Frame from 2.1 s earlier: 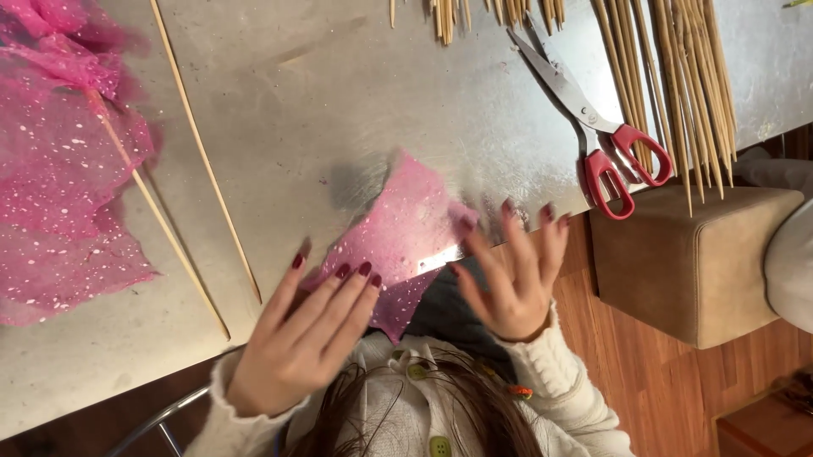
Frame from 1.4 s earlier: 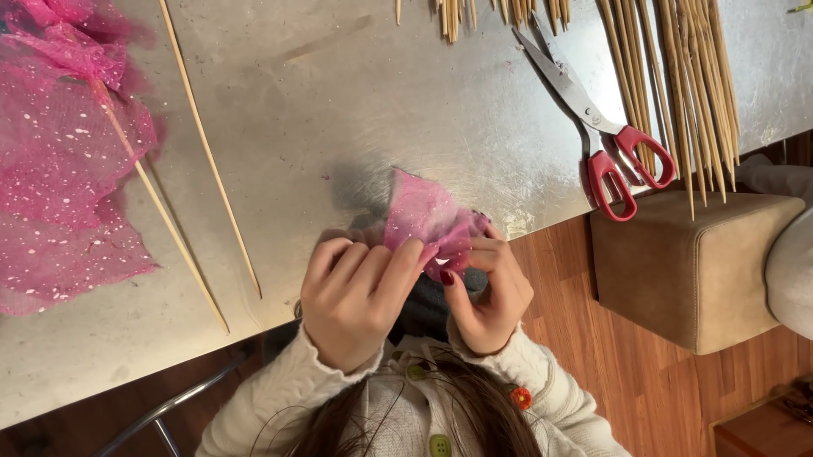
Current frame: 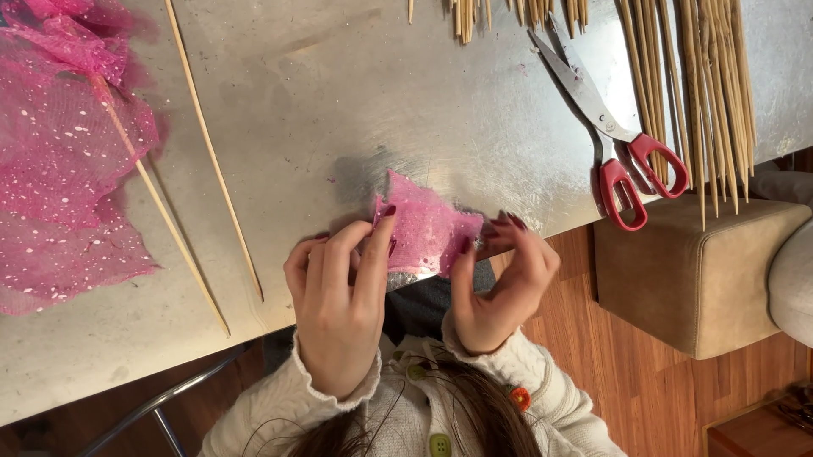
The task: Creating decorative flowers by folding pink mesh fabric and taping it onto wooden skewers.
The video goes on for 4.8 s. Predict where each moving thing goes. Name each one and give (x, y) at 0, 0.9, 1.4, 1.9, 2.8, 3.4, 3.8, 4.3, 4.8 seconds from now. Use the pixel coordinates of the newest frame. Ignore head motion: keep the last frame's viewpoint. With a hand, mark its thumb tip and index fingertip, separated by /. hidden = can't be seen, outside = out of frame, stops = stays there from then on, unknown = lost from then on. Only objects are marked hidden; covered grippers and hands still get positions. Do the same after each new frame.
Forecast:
small pink mesh fabric piece: (424, 231) (410, 234) (419, 247) (426, 253) (418, 241) (409, 236) (396, 236) stops
left hand: (371, 231)/(390, 219) (379, 259)/(359, 234) (425, 324)/(437, 309) (406, 281)/(420, 271) (371, 240)/(405, 220) (381, 279)/(395, 269) (382, 276)/(374, 266) (378, 249)/(373, 246) (383, 259)/(384, 252)
right hand: (480, 243)/(489, 226) (451, 259)/(442, 239) (443, 266)/(478, 218) (468, 290)/(476, 288) (452, 227)/(489, 209) (439, 271)/(435, 266) (447, 260)/(438, 253) (444, 232)/(455, 227) (443, 250)/(425, 246)

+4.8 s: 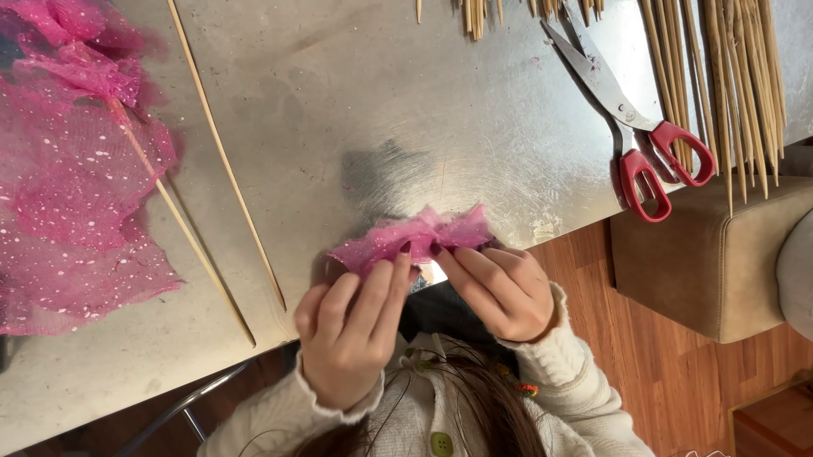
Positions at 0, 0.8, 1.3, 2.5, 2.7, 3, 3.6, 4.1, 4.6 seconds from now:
small pink mesh fabric piece: (414, 237) (413, 233) (420, 230) (425, 241) (431, 283) (433, 320) (434, 321) (233, 339) (130, 337)
wooden skewer with pink mesh flowers: (140, 150) (140, 150) (140, 150) (140, 150) (140, 150) (140, 150) (140, 150) (140, 150) (150, 164)
left hand: (402, 264)/(403, 258) (413, 266)/(414, 253) (409, 256)/(407, 254) (386, 293)/(381, 261) (354, 303)/(355, 277) (416, 329)/(423, 325) (429, 344)/(425, 332) (248, 365)/(232, 356) (144, 359)/(129, 366)
right hand: (462, 253)/(444, 250) (433, 260)/(434, 255) (443, 257)/(449, 245) (431, 259)/(436, 255) (455, 299)/(458, 304) (451, 330)/(464, 343) (455, 322)/(462, 338) (352, 303)/(337, 290) (191, 249)/(213, 264)

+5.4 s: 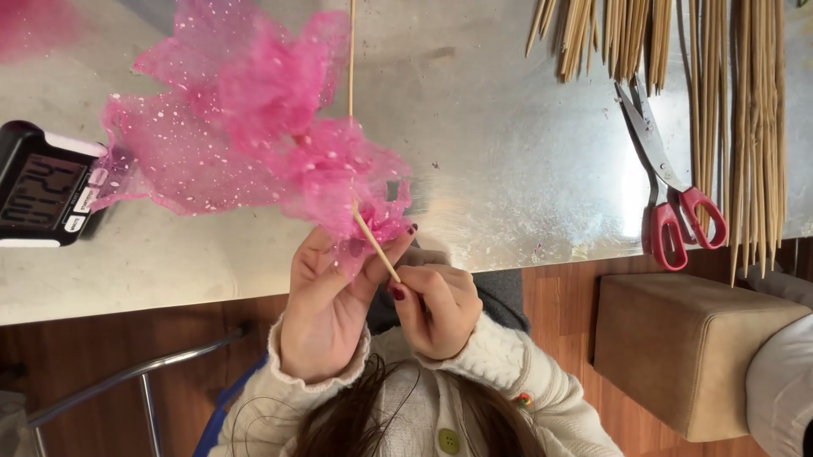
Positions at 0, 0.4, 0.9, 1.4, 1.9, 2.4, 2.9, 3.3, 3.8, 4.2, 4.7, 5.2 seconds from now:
small pink mesh fabric piece: (371, 231) (379, 239) (392, 279) (429, 287) (445, 281) (453, 284) (476, 290) (483, 282) (483, 310) (478, 293) (467, 287) (439, 279)
wooden skewer with pink mesh flowers: (333, 175) (347, 182) (380, 221) (469, 248) (491, 238) (491, 233) (521, 253) (527, 252) (530, 278) (506, 252) (498, 249) (458, 235)
left hand: (357, 257)/(363, 219) (371, 263)/(374, 230) (375, 291)/(378, 255) (422, 299)/(420, 301) (435, 303)/(445, 298) (429, 291)/(446, 283) (454, 303)/(465, 300) (458, 304)/(474, 297) (457, 314)/(461, 311) (456, 299)/(456, 301) (450, 292)/(439, 301) (428, 282)/(418, 294)
right hand: (399, 287)/(394, 283) (398, 279)/(396, 280) (416, 291)/(426, 283) (436, 287)/(448, 288) (448, 289)/(469, 290) (467, 293)/(511, 264) (465, 297)/(465, 279) (476, 291)/(466, 287) (482, 307)/(478, 289) (479, 301)/(476, 293) (484, 286)/(469, 275) (549, 313)/(537, 309)

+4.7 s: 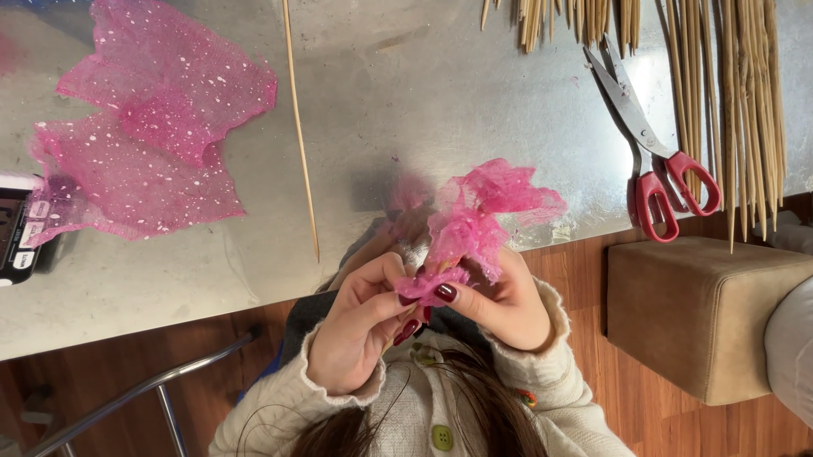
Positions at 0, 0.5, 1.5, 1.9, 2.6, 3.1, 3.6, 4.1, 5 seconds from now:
small pink mesh fabric piece: (429, 286) (402, 278) (426, 286) (433, 286) (452, 309) (464, 311) (465, 298) (437, 305) (474, 292)
wooden skewer with pink mesh flowers: (460, 241) (422, 230) (444, 239) (458, 238) (506, 274) (520, 289) (522, 277) (485, 285) (517, 284)
yellow tape roll: hidden hidden (552, 323) (554, 344) hidden hidden hidden hidden hidden
left hand: (415, 291)/(404, 301) (391, 283)/(381, 297) (408, 291)/(398, 303) (411, 291)/(407, 299) (431, 304)/(422, 303) (446, 314)/(438, 314) (446, 313)/(440, 319) (435, 308)/(423, 324) (464, 322)/(469, 322)
right hand: (444, 284)/(430, 273) (525, 302)/(513, 299) (564, 258)/(572, 253) (564, 300)/(554, 336) (466, 339)/(472, 332) (473, 313)/(491, 328) (460, 313)/(475, 312) (460, 317)/(472, 284) (470, 293)/(478, 266)

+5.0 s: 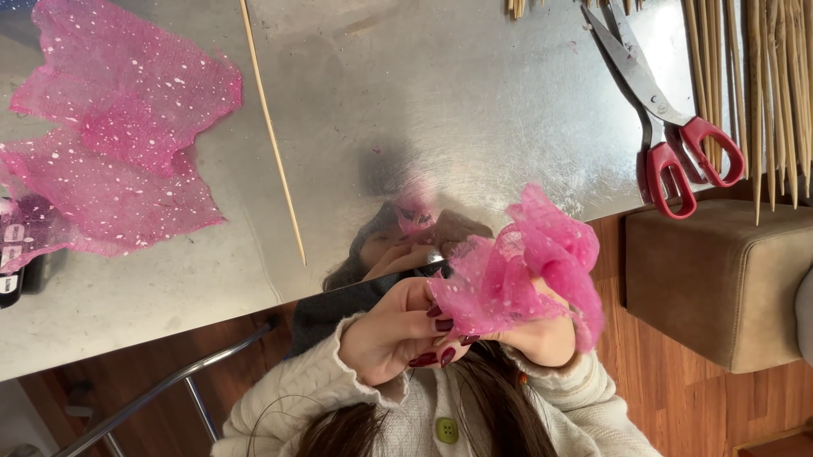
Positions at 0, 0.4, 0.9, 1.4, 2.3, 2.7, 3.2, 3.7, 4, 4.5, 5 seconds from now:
small pink mesh fabric piece: (467, 292) (486, 279) (486, 291) (493, 311) (475, 297) (454, 297) (449, 309) (442, 301) (461, 275) (468, 310) (485, 288)
wooden skewer with pink mesh flowers: (513, 282) (530, 273) (536, 271) (545, 305) (527, 261) (504, 255) (498, 261) (503, 269) (527, 274) (545, 326) (532, 257)
yellow tape roll: hidden hidden (471, 328) (490, 349) hidden hidden hidden hidden (442, 316) (460, 353) (459, 325)
left hand: (456, 327)/(461, 327) (442, 317)/(439, 293) (452, 314)/(438, 307) (438, 333)/(428, 337) (446, 320)/(437, 307) (413, 305)/(416, 300) (415, 324)/(416, 322) (418, 317)/(413, 318) (419, 317)/(423, 292) (422, 342)/(433, 327) (422, 316)/(430, 308)
right hand: (465, 291)/(472, 263) (475, 299)/(483, 279) (465, 298)/(482, 297) (456, 341)/(435, 318) (446, 301)/(454, 292) (451, 302)/(446, 270) (446, 301)/(432, 295) (443, 296)/(435, 292) (513, 255)/(475, 268) (473, 353)/(446, 310) (468, 269)/(484, 273)

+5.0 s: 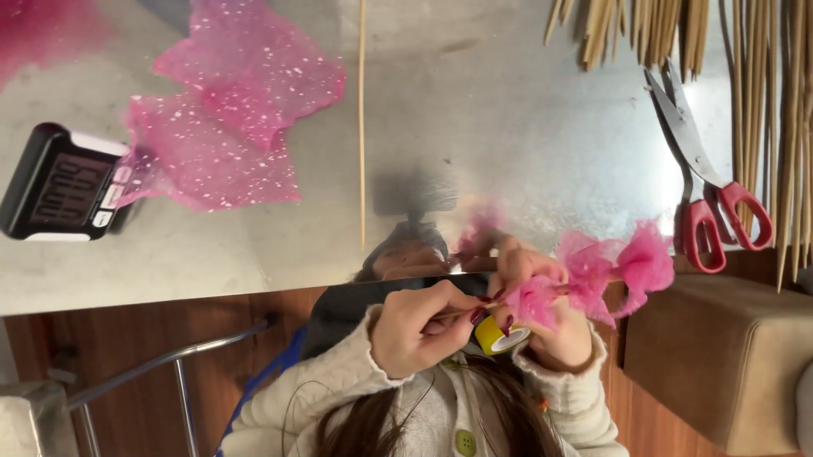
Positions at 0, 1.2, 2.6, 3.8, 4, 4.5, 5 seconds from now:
small pink mesh fabric piece: (532, 302) (427, 282) (469, 294) (464, 277) (465, 281) (444, 283) (443, 272)
wooden skewer with pink mesh flowers: (582, 279) (425, 244) (464, 248) (484, 250) (488, 257) (449, 258) (431, 249)
yellow tape roll: (500, 334) (465, 324) (569, 332) (541, 282) (539, 287) (550, 302) (621, 230)
left hand: (472, 318)/(478, 312) (424, 289)/(427, 276) (467, 299)/(472, 282) (470, 293)/(493, 290) (483, 302)/(494, 282) (469, 304)/(462, 290) (475, 296)/(456, 263)
right hand: (518, 283)/(529, 290) (424, 309)/(440, 278) (485, 347)/(532, 320) (486, 302)/(509, 275) (479, 303)/(513, 270) (501, 322)/(526, 289) (632, 250)/(616, 208)

